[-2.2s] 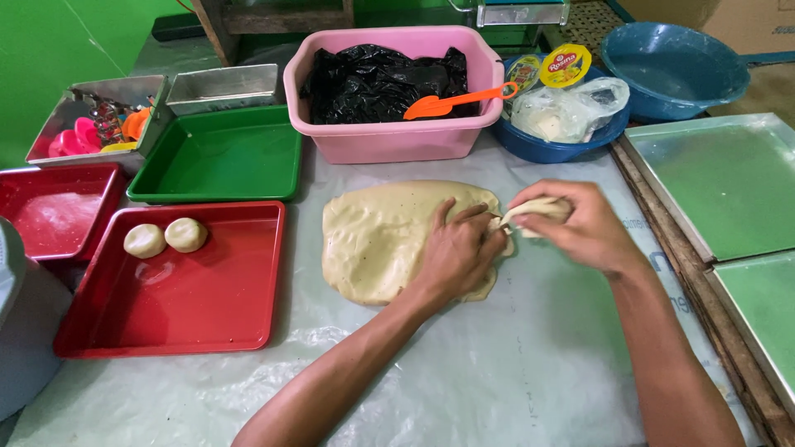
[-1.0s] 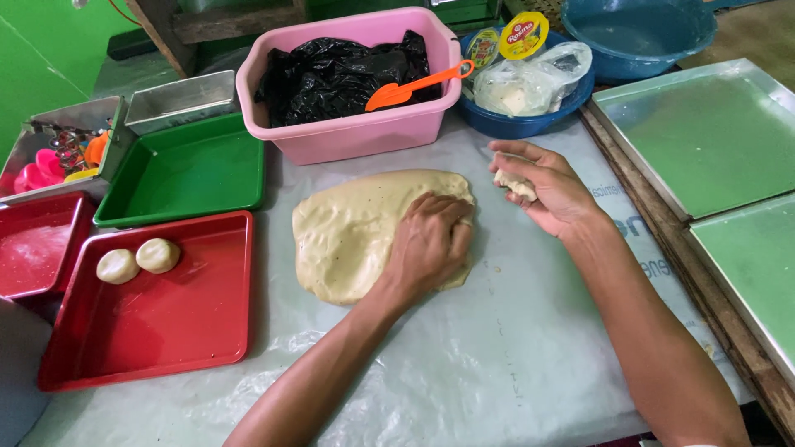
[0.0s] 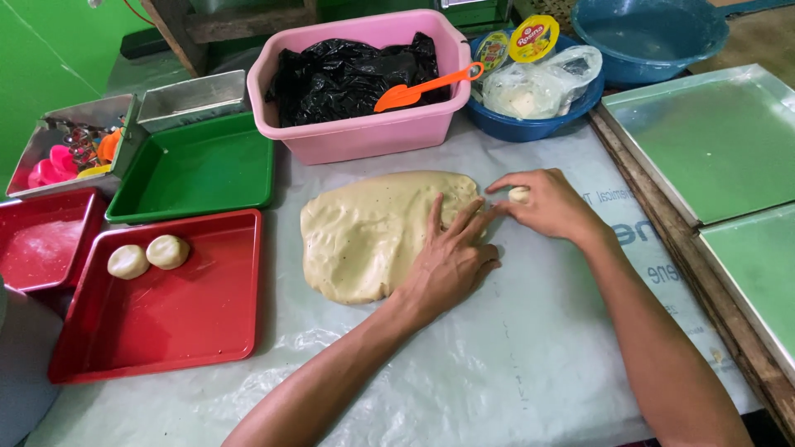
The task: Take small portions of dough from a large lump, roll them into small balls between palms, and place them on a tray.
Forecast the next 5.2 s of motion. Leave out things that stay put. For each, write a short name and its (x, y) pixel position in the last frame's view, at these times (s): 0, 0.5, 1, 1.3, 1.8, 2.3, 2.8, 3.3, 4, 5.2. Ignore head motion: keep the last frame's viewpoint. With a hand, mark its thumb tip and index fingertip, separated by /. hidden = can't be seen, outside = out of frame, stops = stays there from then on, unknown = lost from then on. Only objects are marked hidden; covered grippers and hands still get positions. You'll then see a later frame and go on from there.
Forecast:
small dough ball: (520, 196) (509, 199) (521, 184) (488, 207) (469, 193) (458, 197) (456, 205) (427, 210) (394, 208) (401, 210)
left hand: (496, 265)/(488, 258) (497, 242)/(485, 240) (467, 213)/(461, 215) (437, 198)/(447, 203) (480, 220)/(448, 191) (460, 211)/(444, 203) (452, 215)/(427, 200) (467, 206)/(451, 181) (413, 183)/(419, 223) (429, 185)/(425, 235)
right hand: (501, 208)/(490, 189) (491, 211)/(487, 203) (506, 175)/(507, 178) (482, 170)/(476, 178) (478, 193)/(469, 166) (458, 196)/(459, 187) (466, 192)/(458, 194) (441, 223)/(427, 190) (439, 214)/(433, 191) (470, 192)/(461, 191)

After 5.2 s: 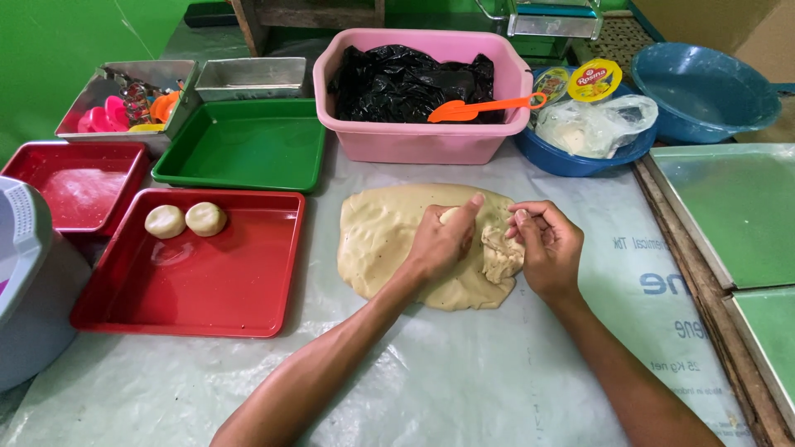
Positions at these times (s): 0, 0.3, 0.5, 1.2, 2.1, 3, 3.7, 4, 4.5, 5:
small dough ball: (450, 219) (462, 222) (467, 225) (455, 207) (430, 221) (432, 217) (422, 215) (423, 221) (418, 219) (472, 242)
left hand: (482, 199)/(468, 247) (487, 213)/(473, 250) (491, 217)/(473, 254) (456, 174)/(473, 198) (449, 201)/(445, 229) (451, 200)/(447, 229) (437, 222)/(438, 206) (451, 221)/(451, 218) (449, 204)/(434, 242) (422, 199)/(486, 221)
right hand: (518, 212)/(509, 210) (516, 213)/(504, 215) (516, 212)/(504, 214) (483, 167)/(474, 165) (435, 236)/(442, 214) (448, 212)/(445, 217) (480, 240)/(481, 228) (475, 235)/(478, 239) (474, 215)/(475, 219) (460, 226)/(450, 218)

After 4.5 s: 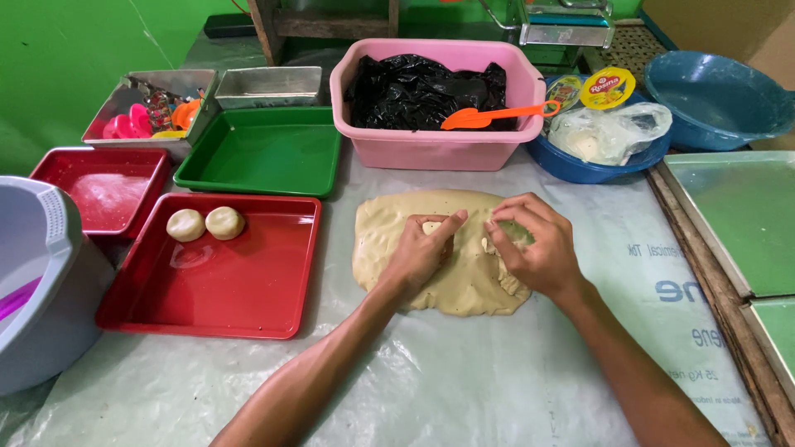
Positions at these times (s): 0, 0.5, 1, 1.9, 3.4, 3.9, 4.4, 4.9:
small dough ball: (432, 230) (488, 253) (537, 236) (435, 231) (449, 247) (450, 248) (451, 253) (445, 240)
left hand: (464, 215)/(449, 252) (437, 209)/(501, 232) (439, 202)/(485, 220) (460, 220)/(469, 205) (453, 221)/(473, 228) (463, 233)/(467, 221) (452, 231)/(467, 222) (418, 196)/(454, 212)
right hand: (489, 226)/(490, 229) (476, 237)/(466, 228) (530, 198)/(514, 251) (459, 245)/(476, 195) (480, 231)/(466, 211) (481, 232)/(467, 212) (476, 233)/(464, 216) (449, 248)/(451, 213)

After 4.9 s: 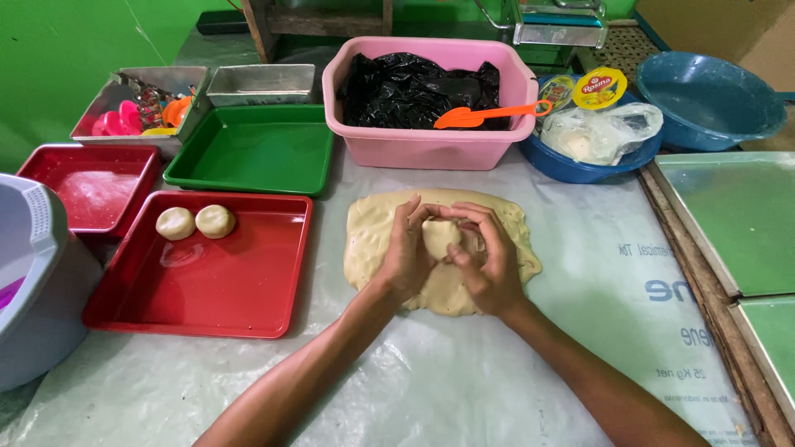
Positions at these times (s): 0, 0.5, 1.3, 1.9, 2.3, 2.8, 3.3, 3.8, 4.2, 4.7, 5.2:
small dough ball: (441, 238) (512, 221) (470, 256) (467, 260) (420, 246) (484, 262) (483, 259) (438, 256) (472, 257) (520, 257) (462, 245)
left hand: (414, 193)/(451, 210) (449, 209)/(474, 202) (447, 223)/(478, 190) (461, 259)/(457, 178) (382, 203)/(369, 121) (499, 238)/(488, 170) (504, 299)/(463, 197) (435, 226)/(387, 158) (519, 307)/(497, 179) (554, 364)/(520, 202) (476, 271)/(435, 177)
right hand: (445, 246)/(448, 211) (489, 189)/(485, 216) (474, 227)/(480, 155) (476, 250)/(469, 155) (431, 274)/(427, 197) (505, 204)/(484, 167) (535, 208)/(483, 145) (466, 251)/(429, 196) (505, 213)/(466, 208) (573, 177)/(495, 142) (512, 228)/(462, 153)

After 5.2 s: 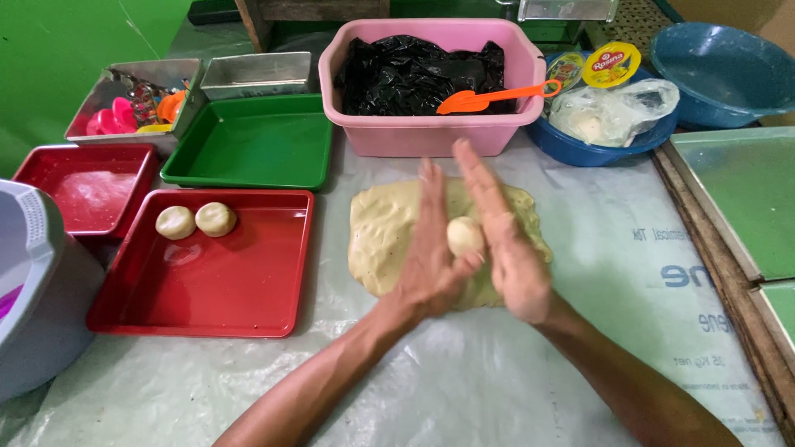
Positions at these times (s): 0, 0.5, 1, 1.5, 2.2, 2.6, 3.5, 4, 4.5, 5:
small dough ball: (465, 237) (451, 245) (505, 250) (444, 238) (439, 233) (438, 230) (458, 217) (465, 235) stops
left hand: (479, 264)/(437, 165) (444, 244)/(432, 144) (521, 335)/(486, 188) (419, 208)/(417, 122) (468, 208)/(447, 124) (410, 160)/(414, 164) (478, 222)/(466, 204) (468, 226)/(466, 239) (489, 242)/(478, 242) (480, 241)/(478, 238)
right hand: (517, 221)/(466, 140) (463, 225)/(442, 182) (571, 195)/(523, 112) (457, 259)/(447, 184) (483, 220)/(445, 197) (429, 266)/(429, 207) (442, 234)/(447, 200) (446, 244)/(437, 211) (451, 237)/(442, 215) (452, 249)/(441, 201)

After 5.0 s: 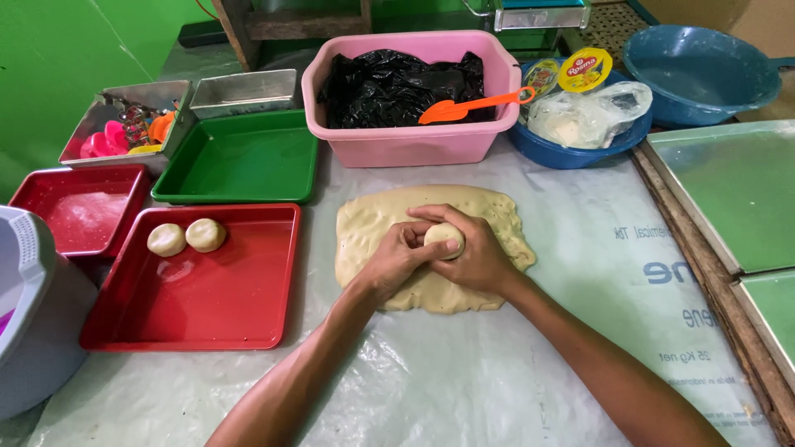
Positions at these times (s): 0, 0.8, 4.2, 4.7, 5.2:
small dough ball: (443, 241) (444, 238) (431, 182) (431, 174) (424, 186)
right hand: (427, 255)/(413, 209) (420, 249)/(426, 230) (411, 188)/(411, 181) (412, 186)/(411, 166) (401, 203)/(409, 177)

